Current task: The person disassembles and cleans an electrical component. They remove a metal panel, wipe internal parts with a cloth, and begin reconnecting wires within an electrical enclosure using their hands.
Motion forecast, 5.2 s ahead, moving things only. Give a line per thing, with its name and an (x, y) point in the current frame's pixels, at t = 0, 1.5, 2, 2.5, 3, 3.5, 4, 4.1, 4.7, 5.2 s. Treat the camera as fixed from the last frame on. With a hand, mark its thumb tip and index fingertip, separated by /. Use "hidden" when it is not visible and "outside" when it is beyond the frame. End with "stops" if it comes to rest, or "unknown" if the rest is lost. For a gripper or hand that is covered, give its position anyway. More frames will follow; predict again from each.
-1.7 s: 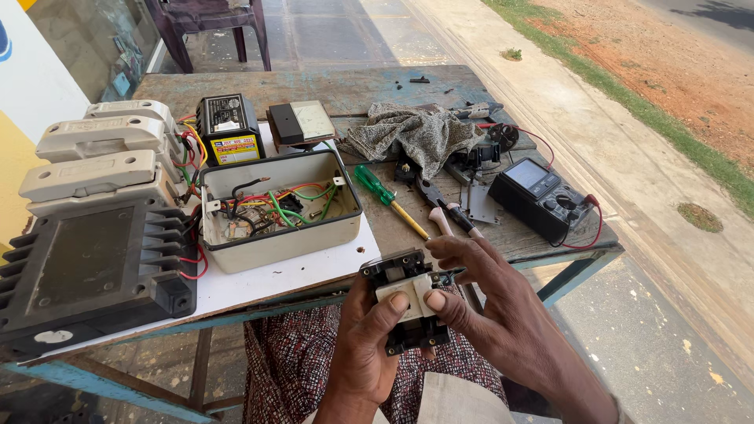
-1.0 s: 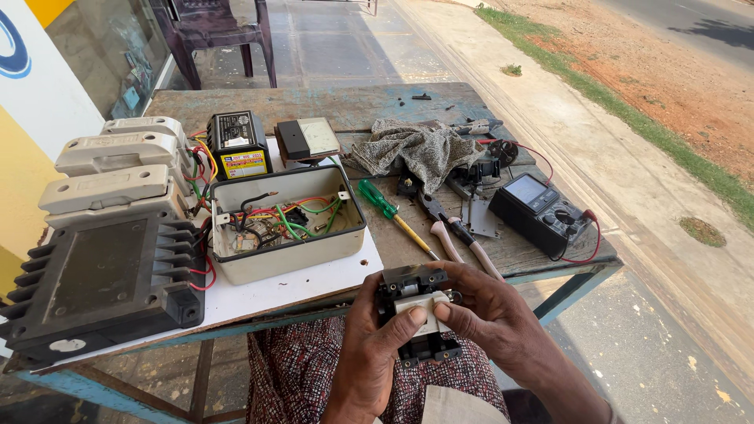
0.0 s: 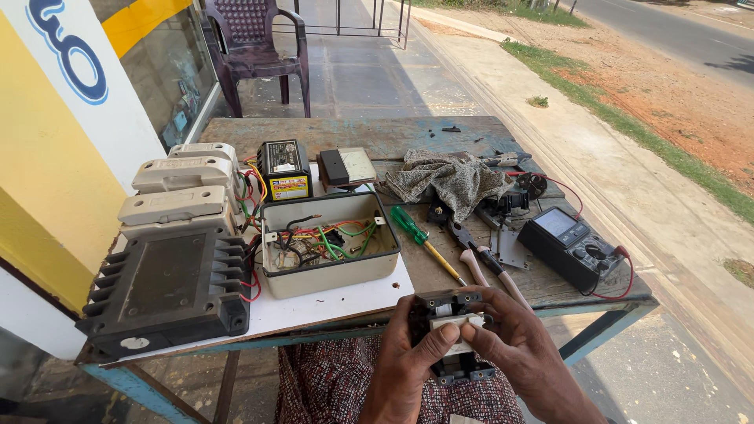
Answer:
black contactor with white coil: (454, 336) (226, 232) (219, 225) (223, 227) (246, 227) (314, 203) (348, 207) (353, 206) (366, 210) (374, 213)
small metal spring clip: hidden hidden hidden hidden (329, 221) (346, 224) (366, 210) (373, 215) (378, 221) (382, 213)
left hand: (450, 324)/(445, 303) (220, 223)/(212, 212) (210, 215)/(210, 208) (214, 216)/(212, 209) (239, 216)/(236, 206) (308, 190)/(305, 188) (349, 195)/(344, 190) (352, 194)/(347, 188) (359, 195)/(361, 194) (371, 199)/(371, 196)
right hand: (466, 322)/(456, 296) (294, 273)/(294, 269) (283, 284)/(293, 269) (293, 277)/(289, 267) (336, 214)/(336, 218) (368, 219)/(367, 205) (383, 232)/(370, 194) (396, 235)/(374, 200) (395, 245)/(374, 205) (394, 239)/(379, 199)

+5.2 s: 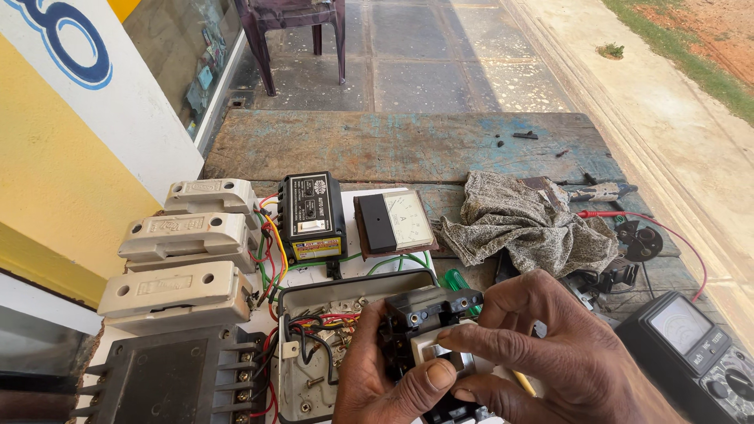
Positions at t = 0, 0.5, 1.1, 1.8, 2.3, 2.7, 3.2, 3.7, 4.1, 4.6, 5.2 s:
black contactor with white coil: (436, 353) (489, 374) (583, 422) (558, 383) (554, 384) (553, 382) (555, 378) (550, 368) (547, 362) (545, 359) (542, 354)
small metal spring clip: (449, 357) (493, 386) outside (555, 379) (552, 380) (550, 378) (552, 374) (547, 364) (542, 359) hidden hidden
laminated iron core: (578, 294) (578, 294) (578, 294) (589, 306) (598, 315) (604, 327) (593, 312) (622, 327) (610, 336) (585, 371) (567, 370)
left hand: (439, 358)/(427, 293) (505, 387)/(476, 325) (594, 419)/(568, 383) (555, 373)/(537, 344) (547, 373)/(532, 345) (547, 373)/(531, 338) (549, 368)/(534, 336) (546, 359)/(528, 328) (544, 351)/(525, 326) (555, 353)/(527, 322) (553, 350)/(526, 321)
right hand: (466, 404)/(447, 339) (538, 403)/(539, 362) (617, 410)/(630, 414) (584, 300)/(595, 291) (583, 317)/(592, 308) (589, 327)/(597, 316) (627, 323)/(627, 271) (657, 320)/(606, 297) (644, 322)/(604, 307) (607, 361)/(595, 344) (582, 355)/(574, 342)

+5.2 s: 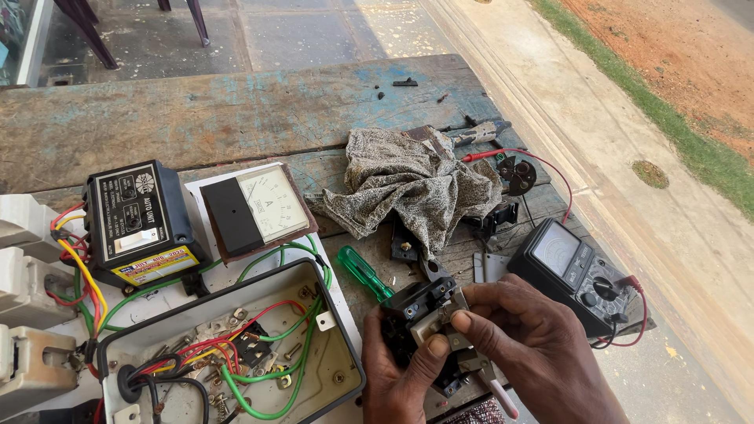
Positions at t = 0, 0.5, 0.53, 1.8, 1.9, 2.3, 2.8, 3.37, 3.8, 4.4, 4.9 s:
black contactor with white coil: (431, 333) (424, 334) (424, 334) (446, 353) (450, 357) (454, 357) (449, 355) (439, 354) (437, 360) (451, 360) (465, 365)
laminated iron core: (463, 334) (450, 321) (449, 321) (453, 354) (457, 358) (462, 358) (455, 357) (434, 358) (430, 368) (455, 369) (474, 371)
left hand: (438, 330)/(416, 297) (440, 332)/(418, 299) (440, 332)/(418, 298) (438, 344)/(427, 299) (441, 344)/(434, 308) (462, 356)/(423, 294) (468, 364)/(448, 305) (449, 366)/(434, 297) (445, 376)/(430, 295) (471, 384)/(445, 305) (488, 396)/(455, 318)
right hand: (469, 324)/(463, 308) (441, 333)/(456, 304) (442, 334)/(456, 306) (451, 338)/(446, 288) (453, 340)/(436, 288) (457, 337)/(433, 298) (453, 338)/(437, 301) (483, 329)/(442, 290) (470, 384)/(441, 302) (473, 360)/(464, 311) (478, 368)/(469, 313)

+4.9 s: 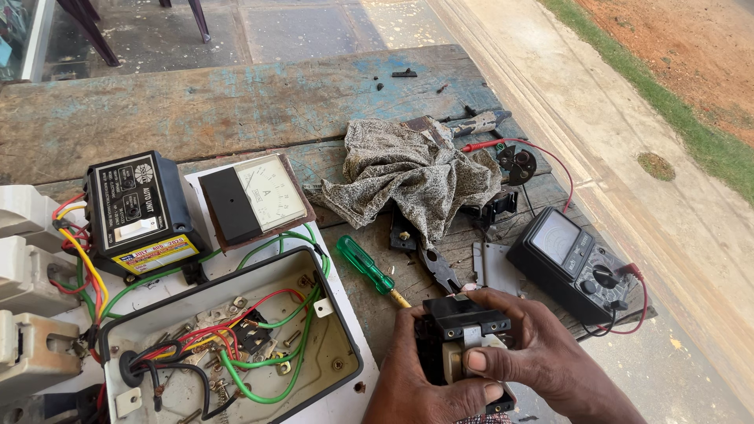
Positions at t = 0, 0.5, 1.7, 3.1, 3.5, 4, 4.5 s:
black contactor with white coil: (464, 353) (470, 352) (456, 344) (448, 351) (460, 356) (458, 351) (450, 350)
laminated iron core: (474, 359) (484, 360) (471, 351) (453, 356) (463, 366) (456, 360) (450, 358)
left hand: (486, 383)/(454, 307) (497, 386)/(466, 314) (461, 395)/(433, 312) (465, 370)/(432, 294) (476, 379)/(444, 301) (468, 363)/(439, 299) (460, 362)/(433, 298)
right hand: (477, 356)/(469, 303) (489, 358)/(466, 304) (475, 342)/(472, 287) (478, 335)/(443, 292) (499, 345)/(457, 300) (503, 318)/(496, 242) (514, 321)/(480, 239)

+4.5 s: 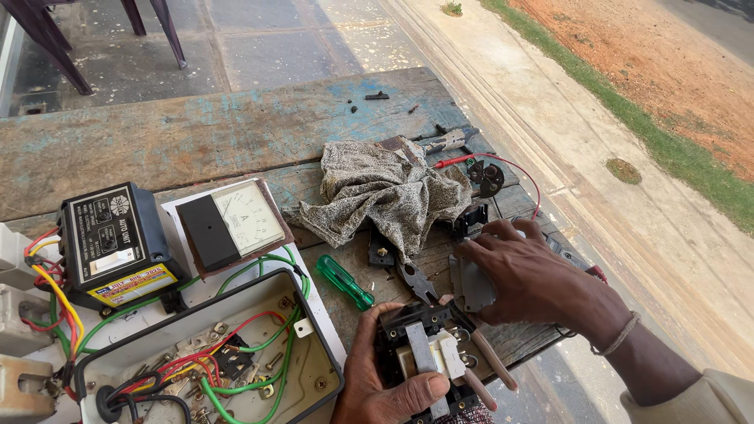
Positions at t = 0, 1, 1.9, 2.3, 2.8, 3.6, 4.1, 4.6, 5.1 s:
grey metal base plate: (475, 283) (501, 274) (499, 292) (458, 335) (441, 335) (440, 359) (440, 364) (437, 370) (476, 326)
left hand: (434, 370)/(410, 309) (432, 361)/(410, 305) (433, 353)/(407, 304) (431, 349)/(408, 305) (423, 347)/(409, 308) (398, 358)/(405, 301) (400, 356)/(406, 301) (408, 361)/(415, 306) (417, 358)/(410, 307)
right hand: (490, 327)/(455, 249) (553, 271)/(453, 237) (512, 276)/(488, 254) (442, 317)/(437, 283) (442, 401)/(417, 292) (446, 419)/(435, 279) outside/(442, 281) outside/(439, 294) (500, 384)/(465, 258)

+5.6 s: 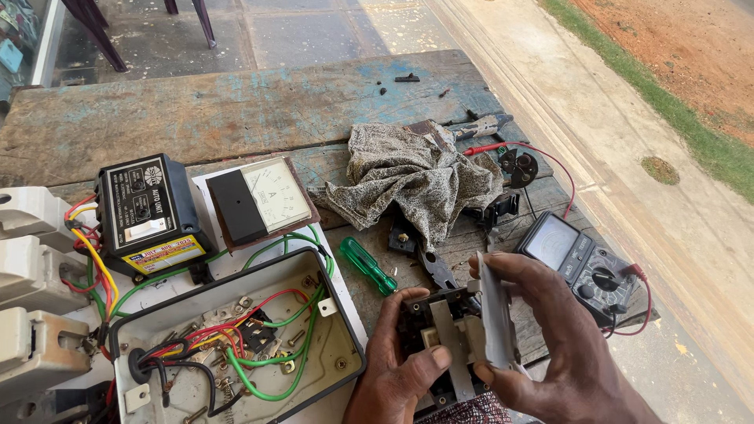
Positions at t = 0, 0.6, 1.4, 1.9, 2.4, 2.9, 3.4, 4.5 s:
grey metal base plate: (496, 316) (488, 300) (490, 297) (512, 308) (501, 308) hidden hidden hidden
grey patterned cloth: (412, 177) (412, 177) (412, 177) (412, 177) (412, 177) (412, 177) (412, 177) (449, 337)
left hand: (437, 346)/(427, 293) (474, 371)/(441, 297) (465, 352)/(436, 293) (457, 349)/(431, 293) (456, 348)/(427, 289) (472, 358)/(445, 289) (472, 350)/(446, 292) (425, 304)/(423, 280)
right hand: (484, 364)/(499, 255) (471, 343)/(494, 243) (487, 344)/(486, 250) (501, 340)/(516, 282) (491, 350)/(486, 280) (467, 412)/(435, 291) (468, 415)/(434, 296) (490, 331)/(498, 287)

